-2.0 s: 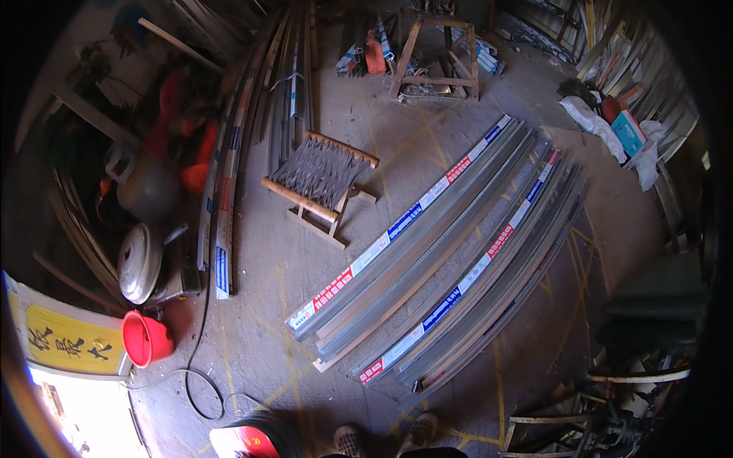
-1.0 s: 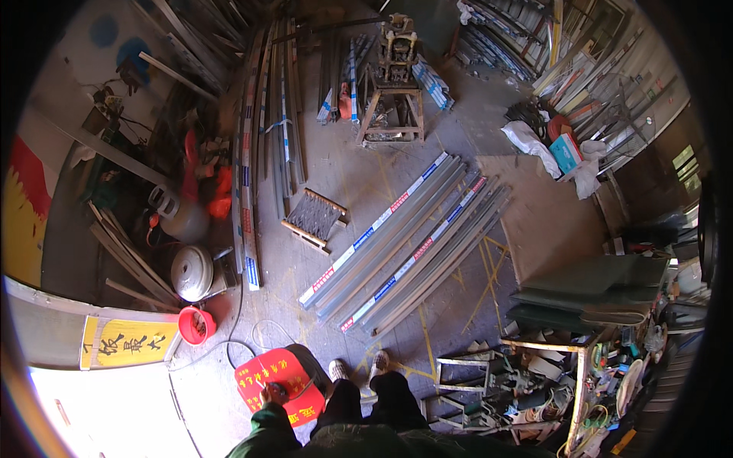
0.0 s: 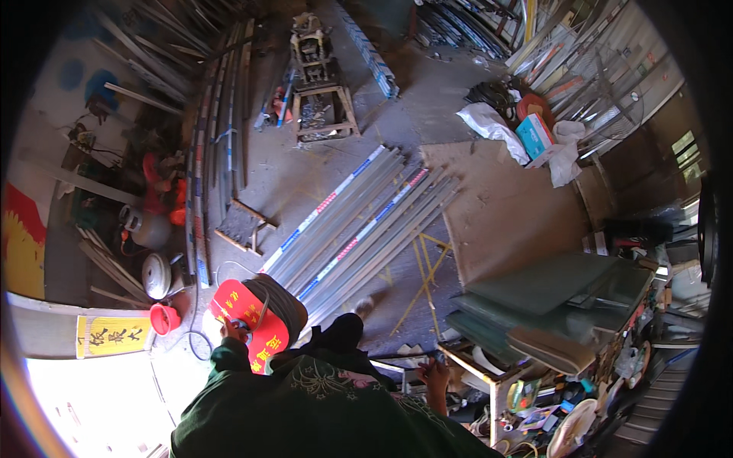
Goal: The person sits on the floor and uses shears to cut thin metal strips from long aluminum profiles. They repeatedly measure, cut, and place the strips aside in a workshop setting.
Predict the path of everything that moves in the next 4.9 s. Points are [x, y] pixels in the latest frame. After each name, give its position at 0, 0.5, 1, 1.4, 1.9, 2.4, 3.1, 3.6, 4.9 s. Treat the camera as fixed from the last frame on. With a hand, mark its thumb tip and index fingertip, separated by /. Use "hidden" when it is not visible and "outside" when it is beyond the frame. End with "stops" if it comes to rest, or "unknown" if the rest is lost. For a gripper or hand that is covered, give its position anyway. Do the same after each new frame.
red-faced spool of gray sealing strip: [258, 321] [315, 264] [365, 192] [389, 148] [407, 78] [410, 37] [392, 27] [370, 15] [302, 18]
black-handled scissors: hidden hidden hidden [550, 183] hidden hidden [400, 26] [395, 1] outside
loose length of gray sealing strip: [263, 311] [327, 255] [373, 187] [396, 137] [423, 75] [425, 33] [403, 19] outside outside
left hand: [221, 315]/[236, 322] [286, 258]/[299, 265] [333, 193]/[349, 196] [363, 141]/[375, 145] [392, 73]/[403, 78] [403, 31]/[413, 36] [390, 22]/[398, 26] [371, 9]/[378, 15] [297, 18]/[302, 19]
right hand: [433, 361]/[427, 362] [482, 314]/[479, 315] [539, 252]/[536, 251] [551, 178]/[546, 180] [512, 121]/[510, 124] [471, 47]/[470, 48] [401, 27]/[396, 26] [393, 1]/[392, 1] outside

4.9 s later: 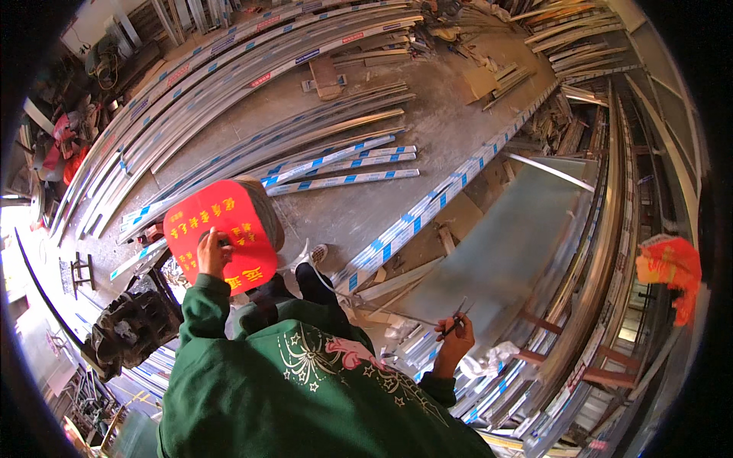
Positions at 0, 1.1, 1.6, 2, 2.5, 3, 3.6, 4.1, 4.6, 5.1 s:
red-faced spool of gray sealing strip: [225, 234] [320, 151] [377, 144] [411, 166] [439, 159] [466, 133] [462, 134] [447, 142] stops
black-handled scissors: [454, 322] [524, 152] [535, 114] [538, 70] [526, 16] outside [467, 4] [445, 51] [434, 67] [427, 68]
loose length of gray sealing strip: [389, 313] [476, 151] [506, 121] [508, 81] [459, 46] [451, 34] [453, 55] [441, 88] [436, 96] [424, 100]
left hand: [210, 227]/[222, 235] [303, 142]/[314, 149] [376, 136]/[381, 142] [403, 168]/[412, 171] [440, 160]/[444, 159] [477, 139]/[478, 134] [463, 133]/[467, 134] [449, 135]/[451, 137] [475, 99]/[478, 102] [472, 96]/[475, 95]
right hand: [451, 316]/[456, 312] [519, 151]/[519, 149] [533, 111]/[532, 111] [538, 69]/[536, 69] [526, 11]/[522, 11] outside [466, 6]/[461, 6] [444, 53]/[440, 54] [432, 69]/[429, 70] [427, 68]/[420, 71]

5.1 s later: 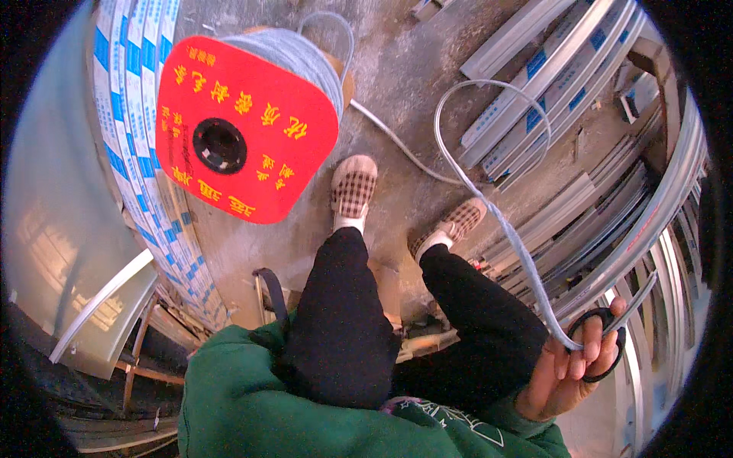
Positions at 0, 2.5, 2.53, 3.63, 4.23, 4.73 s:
black-handled scissors: [602, 334] hidden hidden [600, 270] [506, 147] [510, 124]
loose length of gray sealing strip: [464, 177] outside outside [497, 304] [474, 161] [432, 181]
left hand: [298, 286]/[296, 290] outside outside [611, 275]/[614, 232] [491, 84]/[489, 90] [490, 123]/[491, 110]

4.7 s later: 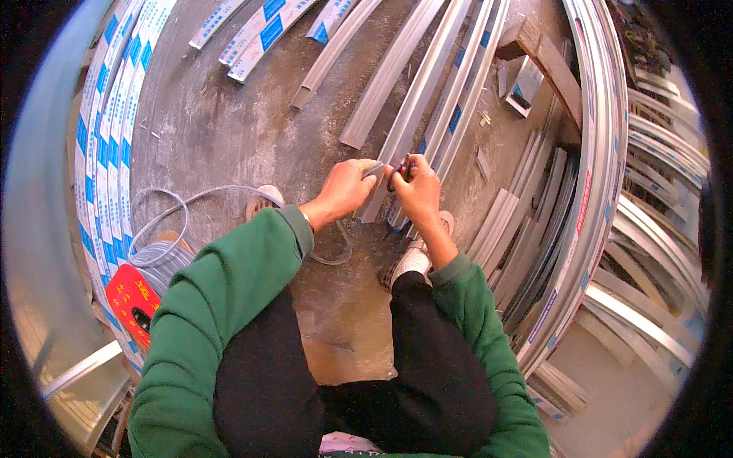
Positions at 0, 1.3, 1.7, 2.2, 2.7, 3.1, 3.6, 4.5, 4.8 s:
black-handled scissors: [401, 173] [442, 193] [423, 183] [425, 182] [422, 183] [396, 167] [377, 151] [400, 104] [383, 148]
loose length of gray sealing strip: [341, 246] [239, 187] [339, 236] [346, 228] [347, 226] [343, 227] [347, 217] [336, 224] [334, 221]
long silver aluminum profile: [442, 103] [451, 109] [444, 108] [428, 96] stops
left hand: [378, 177]/[379, 166] [407, 196]/[395, 193] [346, 152]/[352, 161] [351, 153]/[353, 155] [354, 152]/[353, 158] [353, 146]/[354, 156] [354, 150]/[351, 155] [352, 171]/[344, 173] [347, 168]/[343, 174]
right hand: [391, 170]/[406, 164] [429, 189]/[437, 185] [418, 180]/[429, 175] [424, 178]/[431, 169] [421, 180]/[423, 170] [388, 160]/[389, 168] [372, 140]/[373, 156] [398, 93]/[393, 110] [383, 136]/[376, 152]

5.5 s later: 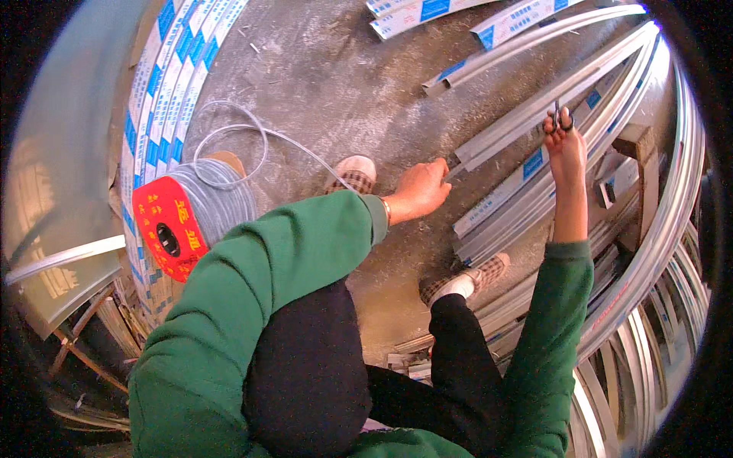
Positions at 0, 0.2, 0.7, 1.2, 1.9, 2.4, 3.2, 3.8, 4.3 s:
black-handled scissors: [558, 118] [515, 170] [493, 185] [558, 115] [500, 172] [508, 155] [521, 142] [498, 168] [496, 163]
loose length of gray sealing strip: [309, 155] [304, 153] [305, 153] [348, 143] [387, 162] stops
left hand: [447, 185]/[441, 173] [442, 177]/[440, 174] [441, 178]/[436, 176] [436, 176]/[434, 161] [184, 214]/[180, 195] [180, 230]/[177, 228] [175, 226]/[165, 221] [172, 245]/[166, 229] [176, 240]/[170, 233]
right hand: [562, 110]/[547, 114] [525, 157]/[506, 161] [500, 172]/[483, 179] [561, 104]/[547, 110] [508, 163]/[489, 167] [516, 146]/[503, 152] [529, 132]/[514, 136] [509, 158]/[490, 164] [506, 150]/[490, 159]

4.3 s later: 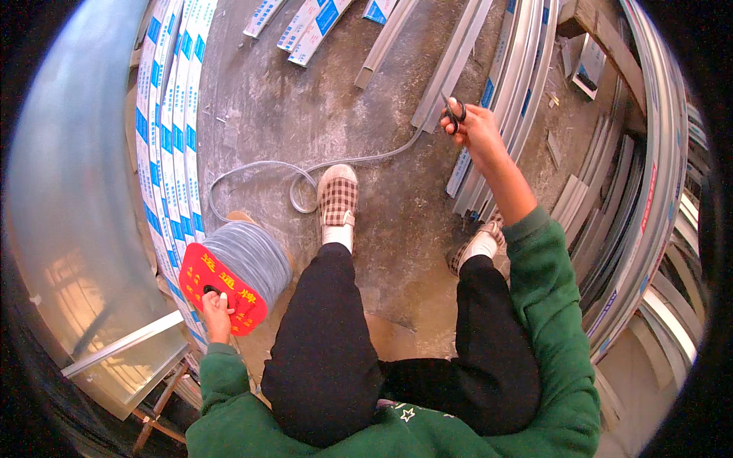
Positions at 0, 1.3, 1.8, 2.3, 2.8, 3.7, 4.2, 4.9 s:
red-faced spool of gray sealing strip: [235, 277] [248, 284] [249, 285] [243, 280] [209, 261] stops
black-handled scissors: [452, 112] [450, 128] [482, 58] [476, 83] [457, 114] [475, 62] [470, 83] [458, 104]
loose length of gray sealing strip: [355, 160] [355, 160] [355, 160] [355, 160] [331, 128] [424, 149] [435, 120] [409, 155]
left hand: [221, 295]/[215, 291] [224, 299]/[231, 301] [230, 303]/[226, 303] [235, 273]/[233, 270] [405, 128]/[402, 125] [426, 104]/[419, 102] [428, 102]/[419, 99] [414, 189]/[401, 189]
right hand: [452, 96]/[446, 112] [449, 113]/[443, 128] [477, 42]/[472, 56] [473, 65]/[464, 76] [459, 101]/[449, 116] [471, 48]/[469, 63] [474, 69]/[461, 83] [462, 92]/[449, 107]

